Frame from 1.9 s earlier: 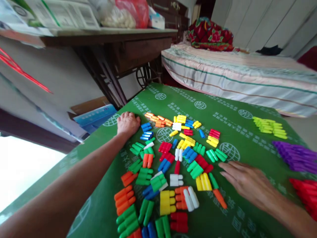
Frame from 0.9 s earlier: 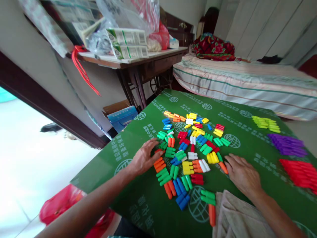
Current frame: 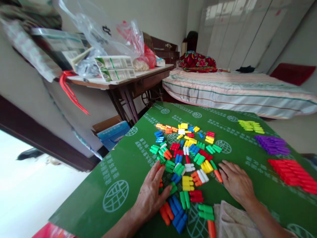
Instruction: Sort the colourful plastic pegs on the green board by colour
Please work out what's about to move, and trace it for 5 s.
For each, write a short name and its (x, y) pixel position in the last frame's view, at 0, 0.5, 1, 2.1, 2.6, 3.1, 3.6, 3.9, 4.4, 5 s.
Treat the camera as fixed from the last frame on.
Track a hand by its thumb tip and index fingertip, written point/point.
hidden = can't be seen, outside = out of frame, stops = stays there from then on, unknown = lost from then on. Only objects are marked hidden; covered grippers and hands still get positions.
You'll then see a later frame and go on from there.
orange triple peg: (160, 183) (163, 184) (168, 183) hidden hidden (163, 178) (163, 176) (164, 174) (165, 173) (164, 176)
left hand: (168, 186)/(165, 167) (169, 187)/(167, 168) (174, 185)/(173, 167) (176, 185)/(174, 169) (175, 192)/(174, 175) (181, 230)/(182, 191) (183, 219)/(182, 186) (185, 213)/(183, 183) (180, 205)/(180, 178) (166, 179)/(164, 163)

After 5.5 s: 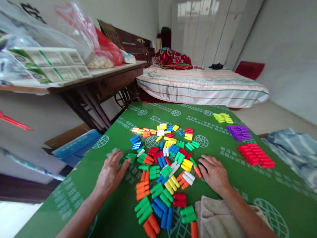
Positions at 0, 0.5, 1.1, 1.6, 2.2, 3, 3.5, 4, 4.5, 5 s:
yellow triple peg: (188, 137) (188, 137) (188, 137) (188, 137) (186, 139) (205, 117) (205, 115) (205, 114) (204, 114) (201, 112)
left hand: (130, 160)/(123, 153) (124, 142)/(120, 141) (129, 128)/(126, 129) (131, 125)/(126, 127) stops
right hand: (201, 165)/(199, 161) (201, 164)/(198, 161) (200, 167)/(198, 163) (195, 143)/(191, 142) (188, 140)/(187, 141) (207, 117)/(205, 118) (204, 118)/(205, 117) (205, 115)/(205, 115) (205, 115)/(205, 116) (180, 117)/(179, 115)

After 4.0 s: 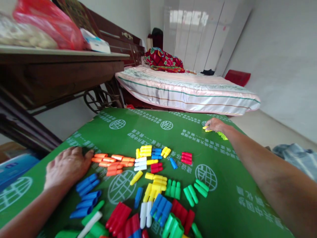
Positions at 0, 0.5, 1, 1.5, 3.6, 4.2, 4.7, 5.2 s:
yellow triple peg: (146, 151) (146, 151) (146, 151) (145, 152) (200, 152) stops
yellow triple peg: (160, 182) (160, 182) (160, 182) (160, 182) (150, 174) (176, 149) (211, 133) (210, 134)
right hand: (206, 130)/(205, 129) (206, 130)/(206, 130) (174, 136)/(173, 131) (145, 160)/(146, 156) (151, 177)/(150, 178) (173, 149)/(176, 148) (212, 136)/(212, 136) (212, 132)/(212, 133)

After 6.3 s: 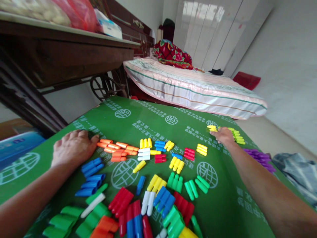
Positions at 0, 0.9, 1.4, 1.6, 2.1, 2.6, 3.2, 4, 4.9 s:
yellow triple peg: (202, 149) (202, 149) (202, 149) (202, 149) (202, 149) (202, 149) (202, 148) (221, 140) (223, 143)
yellow double peg: (169, 145) (183, 135) (216, 136) (216, 135) (216, 134) (216, 133) (219, 137) stops
right hand: (211, 132)/(215, 135) (185, 138)/(183, 137) (216, 139)/(216, 136) (212, 135)/(217, 135) (214, 135)/(217, 132) (214, 134)/(218, 128) (201, 151)/(201, 147) (219, 142)/(217, 139) (178, 173)/(175, 168)

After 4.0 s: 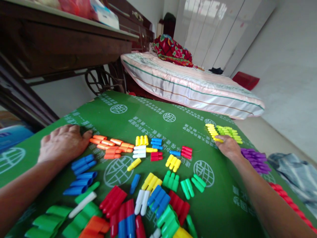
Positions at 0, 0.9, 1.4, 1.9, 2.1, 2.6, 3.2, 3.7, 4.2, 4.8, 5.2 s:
yellow triple peg: (173, 163) (174, 164) (191, 161) (211, 166) (216, 170) (215, 173) (212, 171) (211, 172) (210, 169) stops
yellow triple peg: (182, 233) (182, 233) (182, 233) (182, 233) (182, 233) (182, 233) (182, 233) (182, 233) (182, 233) (211, 164) (208, 145)
left hand: (91, 130)/(78, 131) (91, 131)/(80, 132) (91, 134)/(82, 132) (93, 135)/(85, 133) (94, 135)/(85, 132) (94, 134)/(85, 132) (94, 132)/(82, 131) (93, 132)/(82, 131) (94, 133)/(82, 131) (93, 131)/(82, 130) (92, 131)/(80, 131)
right hand: (216, 141)/(215, 138) (174, 171)/(171, 166) (191, 168)/(187, 159) (210, 174)/(211, 166) (215, 178)/(215, 169) (215, 180)/(215, 171) (213, 177)/(211, 171) (213, 176)/(210, 170) (203, 214)/(198, 207) (211, 161)/(211, 160) (210, 149)/(211, 146)

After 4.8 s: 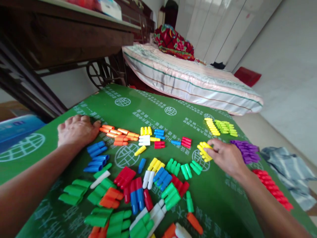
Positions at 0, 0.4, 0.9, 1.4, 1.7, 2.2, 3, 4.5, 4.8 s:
yellow triple peg: (207, 153) (205, 137) (200, 132) (197, 119) (199, 121) (199, 120) stops
right hand: (207, 149)/(207, 149) (207, 140)/(207, 138) (199, 134)/(201, 132) (197, 121)/(198, 120) (196, 119)/(199, 118) (203, 123)/(196, 118) (197, 119)/(202, 119) (200, 125)/(201, 123) (208, 150)/(203, 145)

